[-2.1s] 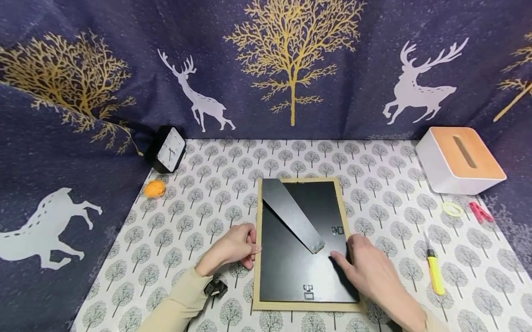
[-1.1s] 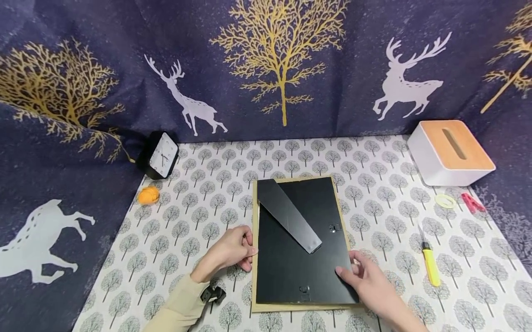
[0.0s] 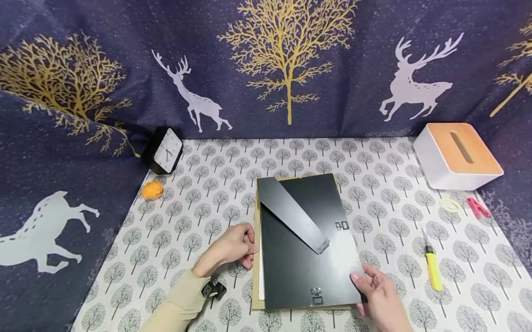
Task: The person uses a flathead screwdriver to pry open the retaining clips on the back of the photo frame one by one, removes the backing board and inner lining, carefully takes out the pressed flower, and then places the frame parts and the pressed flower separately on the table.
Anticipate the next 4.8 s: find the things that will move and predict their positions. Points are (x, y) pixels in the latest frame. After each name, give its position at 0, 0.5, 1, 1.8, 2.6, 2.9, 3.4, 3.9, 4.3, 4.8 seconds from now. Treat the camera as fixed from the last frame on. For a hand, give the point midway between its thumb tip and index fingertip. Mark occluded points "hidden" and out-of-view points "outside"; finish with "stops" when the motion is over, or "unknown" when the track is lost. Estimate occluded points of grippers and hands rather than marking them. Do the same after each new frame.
black backing board with stand: (306, 239) (344, 208) (377, 191) (385, 180) stops
right hand: (355, 271) (387, 244) (419, 223) (427, 208) (429, 210) (428, 212) (428, 212) (430, 211) (404, 216) (356, 242)

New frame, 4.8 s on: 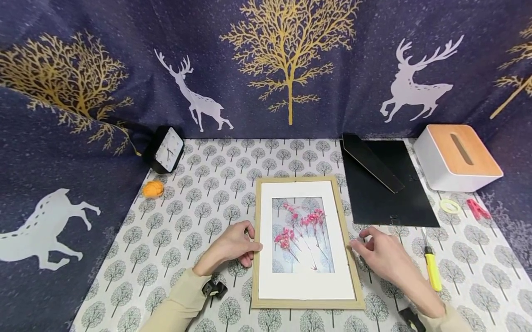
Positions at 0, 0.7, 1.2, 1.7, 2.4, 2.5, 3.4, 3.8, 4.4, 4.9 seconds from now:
small pink pressed flower sprig: (318, 219) (318, 219) (318, 219) (318, 219) (316, 216) (317, 215) (364, 223) (387, 234) (399, 237) (399, 237)
right hand: (356, 242) (347, 250) (336, 239) (323, 235) (324, 231) (325, 229) (369, 242) (393, 253) (404, 256) (406, 256)

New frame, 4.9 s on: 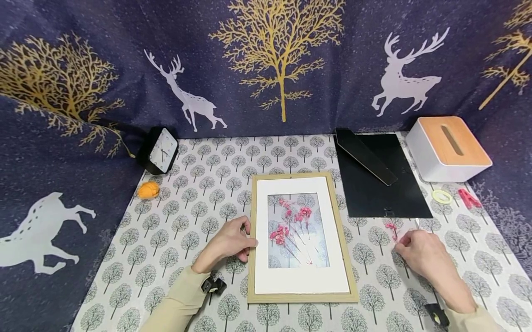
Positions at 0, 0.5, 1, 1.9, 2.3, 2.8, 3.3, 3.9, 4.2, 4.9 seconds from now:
thin pale pink pressed flower sprig: (285, 204) (285, 204) (285, 204) (285, 204) (285, 204) (285, 203) (284, 201) (304, 201) (324, 208) (372, 227)
right hand: (399, 247) (397, 244) (366, 217) (305, 205) (299, 207) (291, 208) (289, 206) (313, 209) (331, 215) (377, 236)

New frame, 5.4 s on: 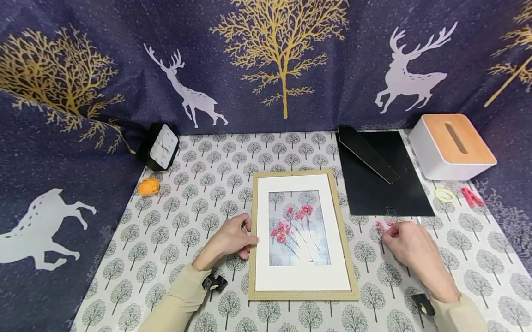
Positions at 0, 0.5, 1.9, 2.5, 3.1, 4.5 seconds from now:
pressed flower sprig with dense pink head: (307, 213) (307, 213) (307, 213) (306, 213) (305, 210) (362, 221)
right hand: (387, 238) (388, 240) (312, 231) (312, 228) (312, 225) (366, 238)

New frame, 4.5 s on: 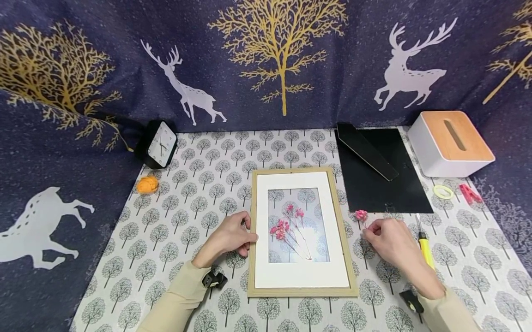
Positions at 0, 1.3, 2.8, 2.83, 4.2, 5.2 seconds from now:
branched pink pressed flower sprig: (293, 225) (293, 225) (293, 225) (293, 225) (305, 218) (363, 241)
right hand: (365, 235) (372, 242) (310, 243) (310, 243) (319, 238) (377, 264)

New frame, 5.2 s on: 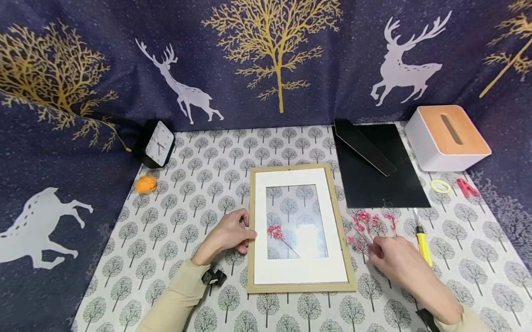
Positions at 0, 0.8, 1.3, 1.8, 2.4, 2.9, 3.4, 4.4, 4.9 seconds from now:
long-stemmed pink pressed flower sprig: (278, 235) (278, 235) (278, 235) (278, 235) (277, 234) (281, 232) (278, 235) (296, 227) (322, 225)
right hand: (374, 259) (376, 259) (340, 243) (301, 247) (292, 251) (295, 252) (298, 251) (312, 245) (334, 243)

